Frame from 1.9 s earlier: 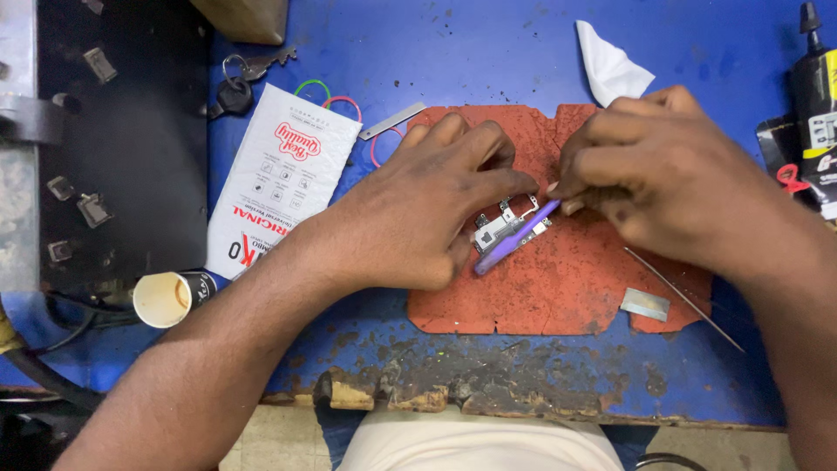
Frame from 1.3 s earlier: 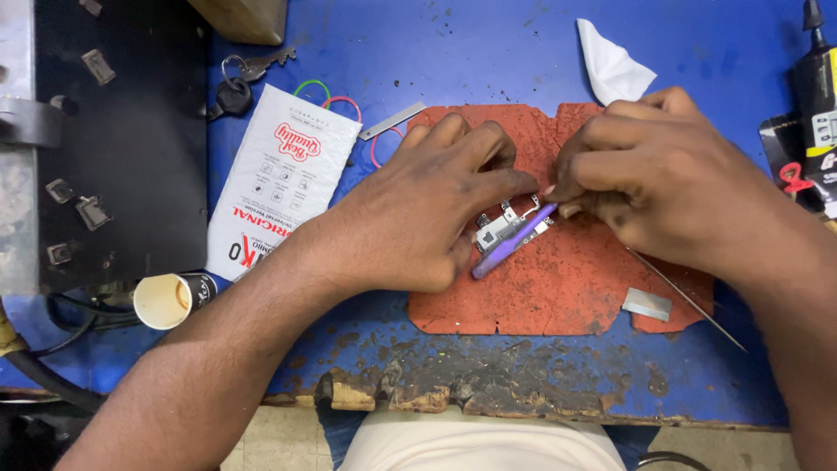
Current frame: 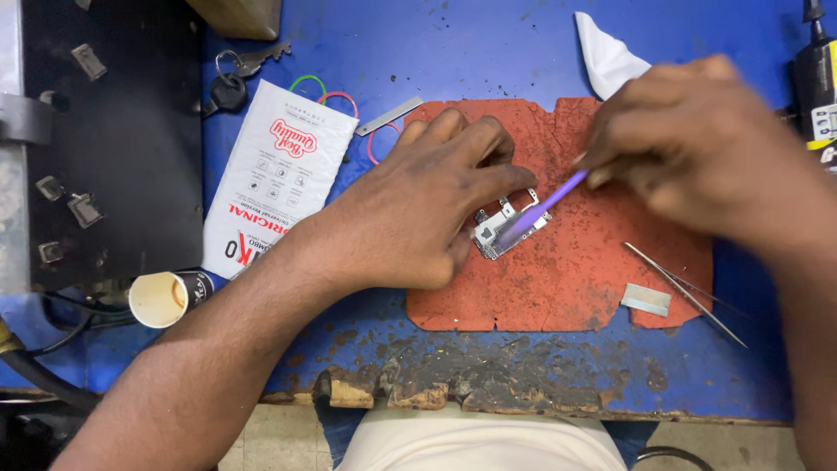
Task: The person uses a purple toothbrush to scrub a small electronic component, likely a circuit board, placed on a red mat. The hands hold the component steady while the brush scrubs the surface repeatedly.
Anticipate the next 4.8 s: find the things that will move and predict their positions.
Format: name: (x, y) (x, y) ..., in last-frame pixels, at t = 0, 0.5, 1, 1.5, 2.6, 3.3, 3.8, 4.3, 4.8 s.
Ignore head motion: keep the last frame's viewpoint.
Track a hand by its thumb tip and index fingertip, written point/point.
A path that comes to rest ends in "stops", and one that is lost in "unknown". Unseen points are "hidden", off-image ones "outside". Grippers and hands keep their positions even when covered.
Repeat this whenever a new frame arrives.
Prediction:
purple toothbrush: (560, 194) (549, 207) (575, 178) (553, 194) (540, 206) (557, 196) (542, 207) (577, 173) (569, 193)
right hand: (614, 177)/(595, 169) (612, 190)/(595, 186) (628, 175)/(607, 165) (609, 182)/(585, 179) (615, 190)/(588, 190) (612, 188)/(594, 181) (602, 184)/(584, 188) (612, 158)/(610, 153) (614, 182)/(597, 177)

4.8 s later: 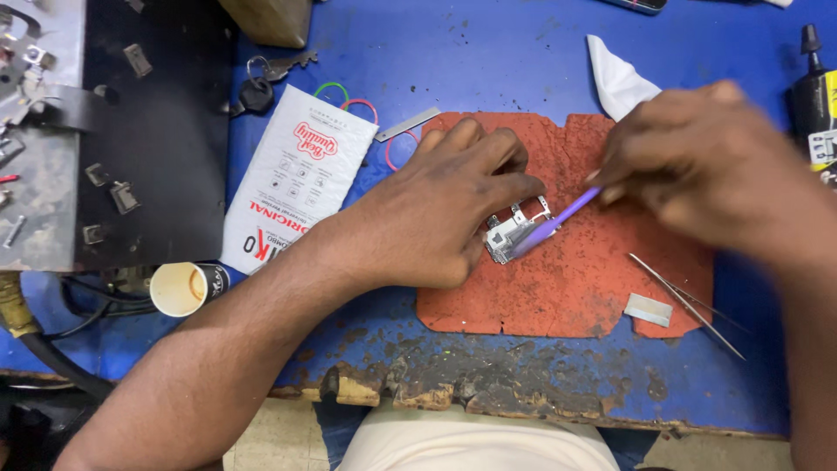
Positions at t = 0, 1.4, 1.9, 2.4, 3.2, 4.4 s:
purple toothbrush: (577, 204) (546, 219) (568, 187) (559, 209) (561, 218) (562, 202)
left hand: (464, 230)/(535, 197) (469, 232)/(538, 192) (490, 213)/(536, 195) (487, 215)/(538, 194) (498, 219)/(537, 192) (496, 217)/(534, 191)
right hand: (620, 196)/(604, 190) (602, 202)/(588, 203) (612, 175)/(600, 173) (596, 196)/(584, 192) (627, 196)/(604, 200) (618, 195)/(598, 184)

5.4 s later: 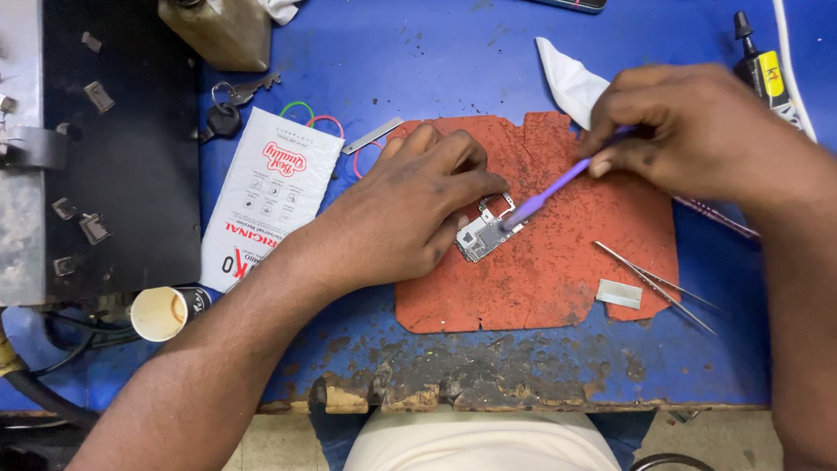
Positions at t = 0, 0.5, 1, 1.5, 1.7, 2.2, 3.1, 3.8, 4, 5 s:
purple toothbrush: (565, 179) (535, 200) (554, 174) (525, 206) (533, 189) (536, 191) (528, 211) (538, 192) (520, 208) (530, 192)
right hand: (603, 168)/(595, 143) (577, 171)/(572, 165) (568, 164)/(575, 151) (580, 193)/(573, 180) (570, 173)/(563, 164) (566, 177)/(558, 171) (577, 191)/(568, 185) (570, 181)/(561, 172) (570, 191)/(561, 186) (558, 180)/(563, 173)

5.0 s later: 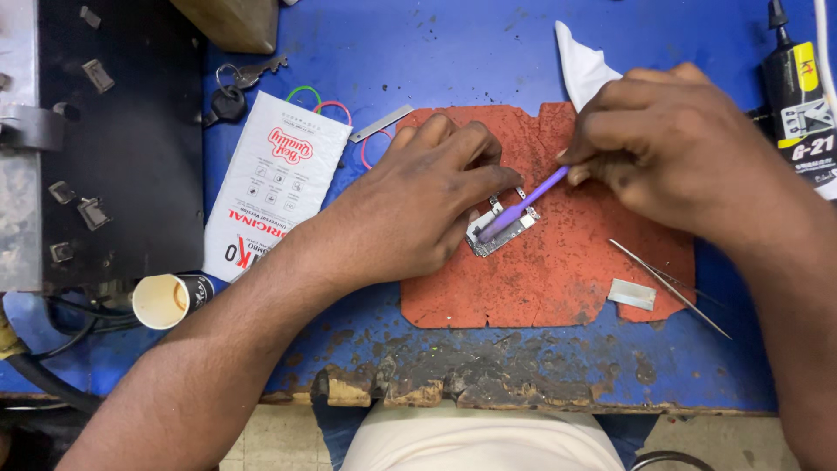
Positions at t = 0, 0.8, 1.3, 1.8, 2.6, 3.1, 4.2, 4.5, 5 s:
purple toothbrush: (543, 188) (527, 206) (548, 183) (553, 196) (546, 187) (548, 185) (537, 195) (560, 172) (590, 150)
left hand: (478, 215)/(515, 187) (466, 223)/(512, 183) (473, 214)/(512, 183) (471, 212)/(512, 187) (471, 212)/(512, 182) (473, 214)/(515, 183) (475, 215)/(515, 182) (471, 214)/(512, 183) (468, 240)/(519, 186)
right hand: (572, 177)/(578, 169) (576, 190)/(571, 180) (591, 170)/(581, 160) (589, 177)/(581, 171) (586, 172)/(580, 160) (576, 175)/(571, 164) (563, 177)/(555, 165) (605, 157)/(607, 135) (633, 126)/(644, 112)

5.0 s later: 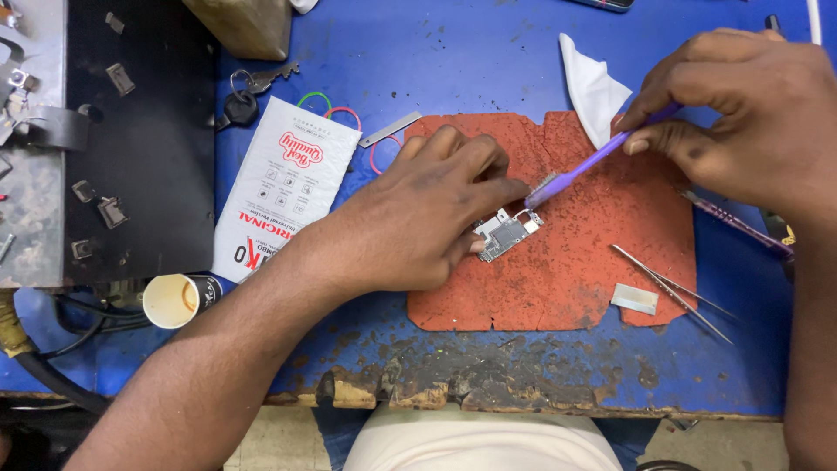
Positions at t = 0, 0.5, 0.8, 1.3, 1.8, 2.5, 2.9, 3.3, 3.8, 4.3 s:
purple toothbrush: (595, 157) (641, 118) (626, 121) (605, 173) (547, 199) (547, 208) (542, 215) (544, 218) (573, 196) (550, 197)
small circuit board: (506, 233) (509, 230) (491, 213) (518, 232) (510, 236) stops
left hand: (476, 244)/(526, 191) (472, 232)/(479, 223) (450, 217)/(492, 184) (518, 272)/(515, 196) (476, 263)/(520, 211) (466, 241)/(516, 212) (465, 241)/(517, 210) (467, 243)/(517, 211) (471, 245)/(518, 208) (473, 242)/(521, 201)
right hand: (638, 134)/(648, 121) (668, 104)/(698, 84) (663, 105)/(680, 89) (634, 147)/(642, 129) (599, 180)/(586, 170) (612, 184)/(597, 177) (603, 190)/(592, 185) (595, 202)/(586, 192) (608, 182)/(596, 168) (600, 185)/(591, 174)

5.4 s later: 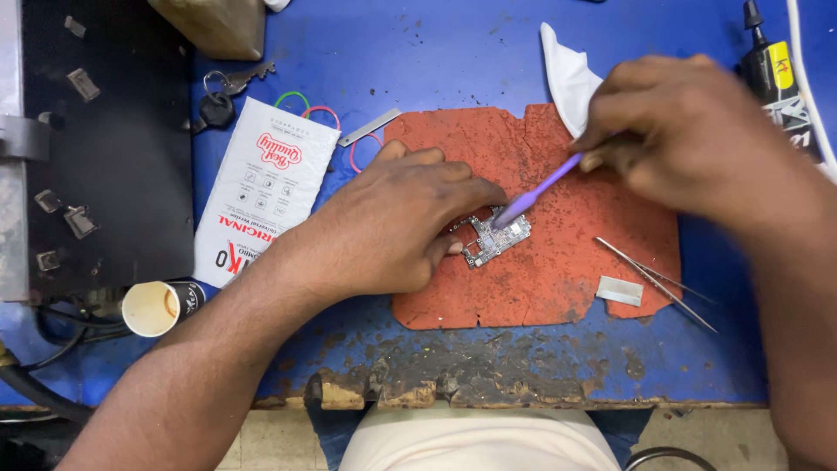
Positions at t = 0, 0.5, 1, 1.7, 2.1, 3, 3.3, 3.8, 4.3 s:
purple toothbrush: (555, 177) (531, 195) (553, 185) (547, 197) (535, 204) (550, 190) (542, 196) (529, 204) (544, 203)
left hand: (461, 247)/(499, 207) (448, 237)/(494, 209) (450, 236)/(498, 204) (452, 237)/(500, 206) (441, 235)/(498, 205) (453, 240)/(499, 205) stops
right hand: (590, 164)/(584, 147) (586, 173)/(571, 167) (599, 166)/(582, 154) (602, 174)/(586, 169) (594, 170)/(579, 169) (580, 176)/(575, 163) (579, 184)/(566, 170) (583, 184)/(573, 176) (579, 187)/(571, 177)

